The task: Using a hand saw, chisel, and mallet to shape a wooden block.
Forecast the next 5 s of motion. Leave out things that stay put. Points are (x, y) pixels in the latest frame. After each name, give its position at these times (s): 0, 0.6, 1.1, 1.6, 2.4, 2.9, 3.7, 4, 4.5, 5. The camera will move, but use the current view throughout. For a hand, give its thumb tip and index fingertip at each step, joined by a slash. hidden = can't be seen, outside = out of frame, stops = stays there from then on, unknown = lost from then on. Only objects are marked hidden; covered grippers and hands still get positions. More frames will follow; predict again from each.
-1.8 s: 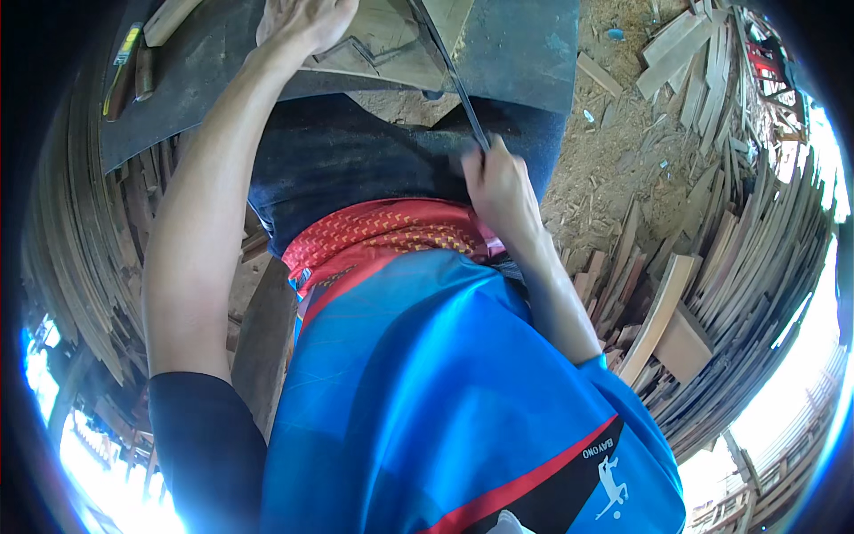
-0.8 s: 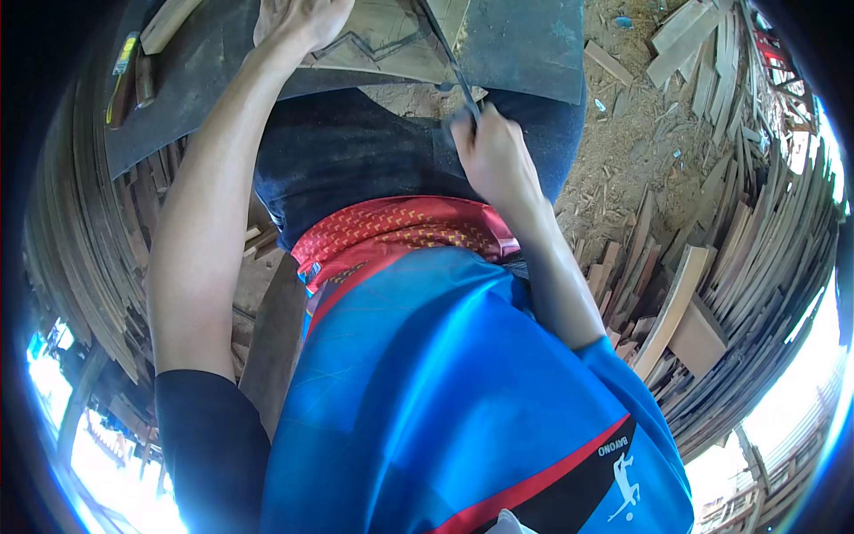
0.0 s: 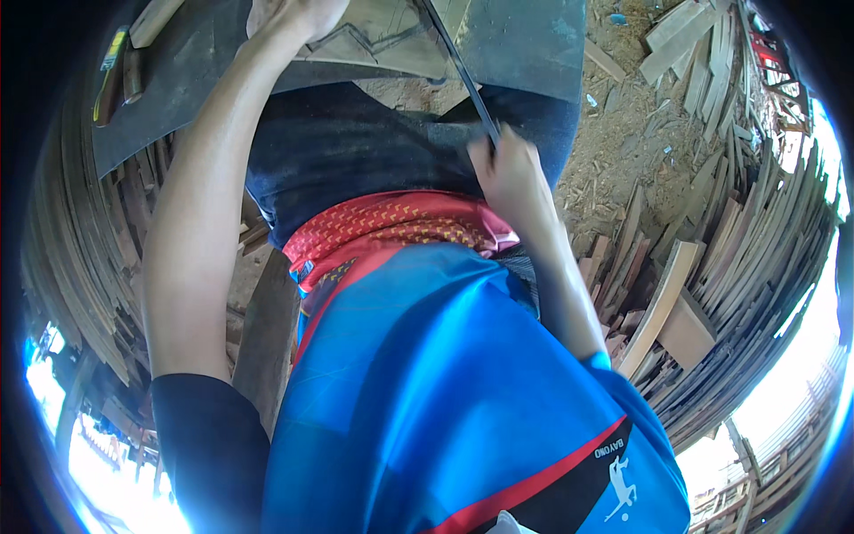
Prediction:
thin metal saw blade: (462, 69) (455, 47) (460, 71) (460, 46) (473, 59) (450, 63) (411, 59) (406, 57) (431, 32) (457, 52)
wooden block with drawn outline: (387, 31) (392, 27) (384, 29) (392, 26) (399, 22) (396, 22) (348, 22) (342, 21) (375, 26) (386, 31)
gray cloth rag: (478, 142) (461, 116) (477, 159) (455, 109) (489, 126) (474, 164) (455, 143) (442, 144) (433, 133) (440, 130)
right hand: (478, 136)/(488, 148) (469, 117)/(483, 133) (478, 148)/(488, 161) (462, 108)/(474, 117) (488, 128)/(500, 147) (486, 155)/(498, 157) (453, 154)/(468, 162) (446, 149)/(458, 161) (457, 115)/(455, 134) (458, 114)/(460, 141)

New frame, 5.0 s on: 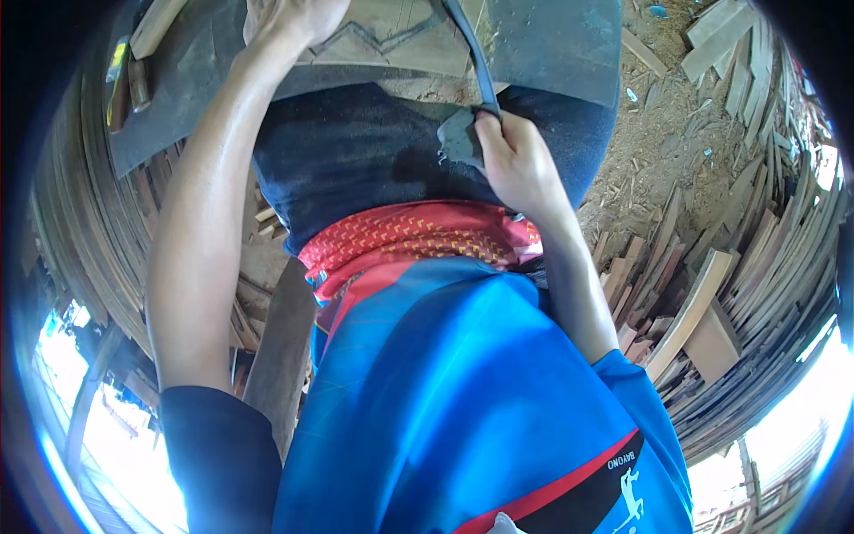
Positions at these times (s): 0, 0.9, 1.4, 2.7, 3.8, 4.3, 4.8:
thin metal saw blade: (476, 53) (478, 63) (458, 73) (451, 53) (458, 74) (470, 37) (485, 71)
wooden block with drawn outline: (398, 32) (393, 29) (381, 27) (376, 31) (388, 28) (381, 21) (397, 23)
gray cloth rag: (460, 139) (502, 174) (492, 202) (449, 144) (477, 192) (463, 122) (493, 190)
right hand: (479, 122)/(482, 151) (508, 153)/(520, 178) (491, 176)/(496, 195) (458, 145)/(464, 146) (472, 168)/(484, 173) (449, 121)/(480, 126) (490, 151)/(506, 167)

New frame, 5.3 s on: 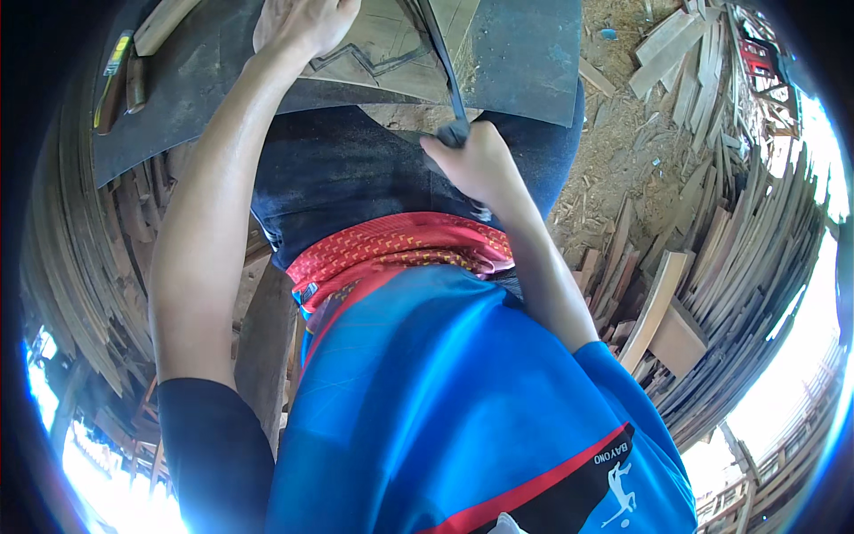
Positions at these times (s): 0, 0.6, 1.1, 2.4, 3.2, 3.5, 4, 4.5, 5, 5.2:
thin metal saw blade: (444, 56) (476, 105) (465, 92) (466, 70) (461, 97) (478, 116) (461, 76) (463, 110) (448, 88) (450, 82)
wooden block with drawn outline: (394, 45) (404, 53) (408, 66) (410, 66) (413, 64) (409, 60) (411, 62) (412, 60) (406, 62) (412, 55)
gray cloth rag: (454, 133) (499, 205) (489, 180) (477, 150) (490, 196) (505, 209) (478, 146) (496, 208) (471, 170) (477, 167)
right hand: (428, 142)/(448, 155) (472, 192)/(490, 207) (469, 180)/(483, 201) (462, 169)/(475, 182) (467, 182)/(485, 191) (484, 199)/(502, 210) (460, 154)/(478, 162) (479, 205)/(492, 210) (449, 178)/(464, 183) (459, 172)/(479, 182)

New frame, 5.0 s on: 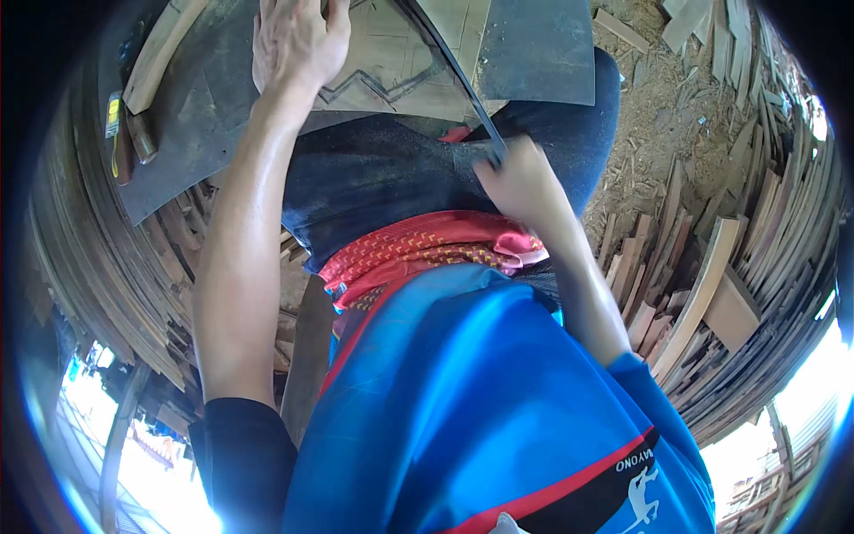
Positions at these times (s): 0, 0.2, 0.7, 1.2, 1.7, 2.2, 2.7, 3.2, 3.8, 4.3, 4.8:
thin metal saw blade: (456, 69) (458, 63) (472, 84) (452, 49) (471, 84) (501, 72) (490, 60) (493, 79) (485, 57) (677, 156) (557, 74)
wooden block with drawn outline: (398, 56) (401, 48) (392, 48) (403, 56) (428, 67) (425, 52) (417, 47) (421, 54) (398, 28) (393, 30) (390, 30)
gray cloth rag: (495, 154) (502, 149) (529, 188) (482, 122) (506, 174) (524, 151) (524, 124) (542, 186) (521, 163) (637, 230) (555, 181)
left hand: outside outside outside outside outside outside outside outside outside outside (374, 121)/(372, 114)
right hand: (472, 166)/(491, 167) (482, 158)/(507, 164) (511, 187)/(530, 190) (465, 131)/(491, 141) (482, 179)/(508, 181) (506, 157)/(530, 166) (503, 141)/(533, 146) (522, 169)/(542, 172) (507, 171)/(532, 171) (624, 220)/(618, 227) (545, 170)/(549, 189)

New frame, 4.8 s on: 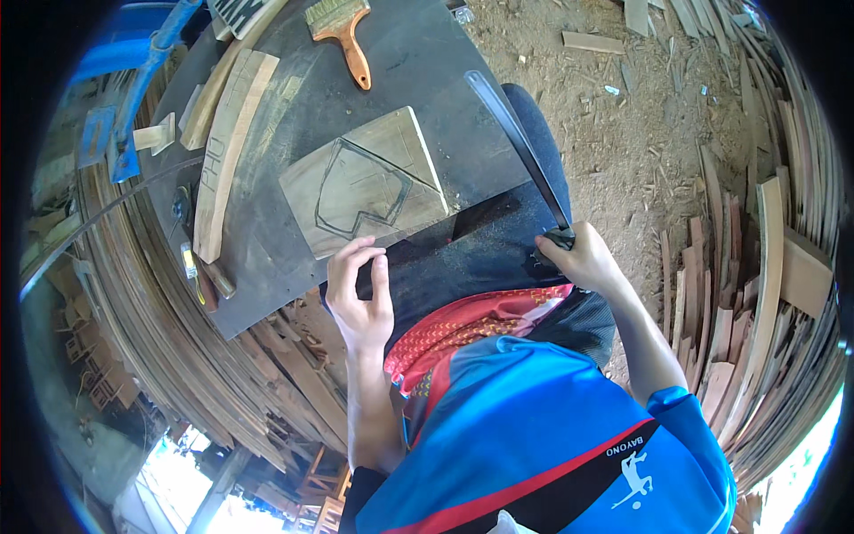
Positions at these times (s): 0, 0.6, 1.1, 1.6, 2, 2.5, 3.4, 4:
thin metal saw blade: (522, 147) (445, 177) (450, 175) (449, 174) (500, 189) (507, 181) (572, 181) (504, 194)
wooden block with drawn outline: (364, 183) (364, 183) (378, 185) (384, 184) (376, 183) (380, 168) (362, 187) (376, 180)
gray cloth rag: (554, 246) (519, 251) (528, 249) (522, 253) (565, 257) (573, 254) (609, 266) (586, 267)
left hand: (381, 256)/(379, 251) (328, 181)/(311, 172) (347, 169)/(317, 150) (354, 163)/(323, 134) (345, 162)/(305, 133) (349, 155)/(313, 129) (445, 227)/(369, 167) (408, 220)/(329, 128)
right hand: (540, 241)/(554, 254) (507, 245)/(528, 239) (510, 254)/(535, 248) (507, 255)/(529, 249) (549, 253)/(564, 254) (553, 250)/(566, 248) (589, 264)/(601, 261) (568, 270)/(588, 272)

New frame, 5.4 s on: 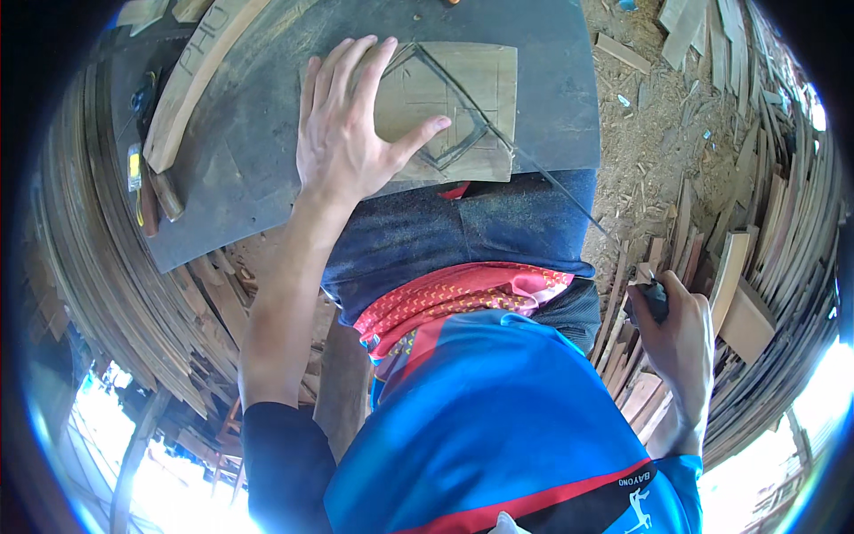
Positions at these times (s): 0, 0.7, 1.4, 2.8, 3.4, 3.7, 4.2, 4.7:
thin metal saw blade: (567, 196) (678, 138) (584, 186) (502, 125) (422, 114) (424, 121) (439, 115) (437, 113)
wooden block with drawn outline: (420, 111) (435, 111) hidden (440, 105) (366, 107) (358, 114) stops
gray cloth rag: (650, 299) (696, 291) (644, 288) (574, 235) (476, 213) (485, 224) (498, 232) (500, 226)
right hand: (635, 288)/(656, 300) (686, 280)/(686, 288) (636, 280)/(646, 292) (564, 231)/(574, 241) (484, 225)/(488, 201) (506, 217)/(494, 203) (527, 198)/(501, 199) (520, 229)/(512, 211)

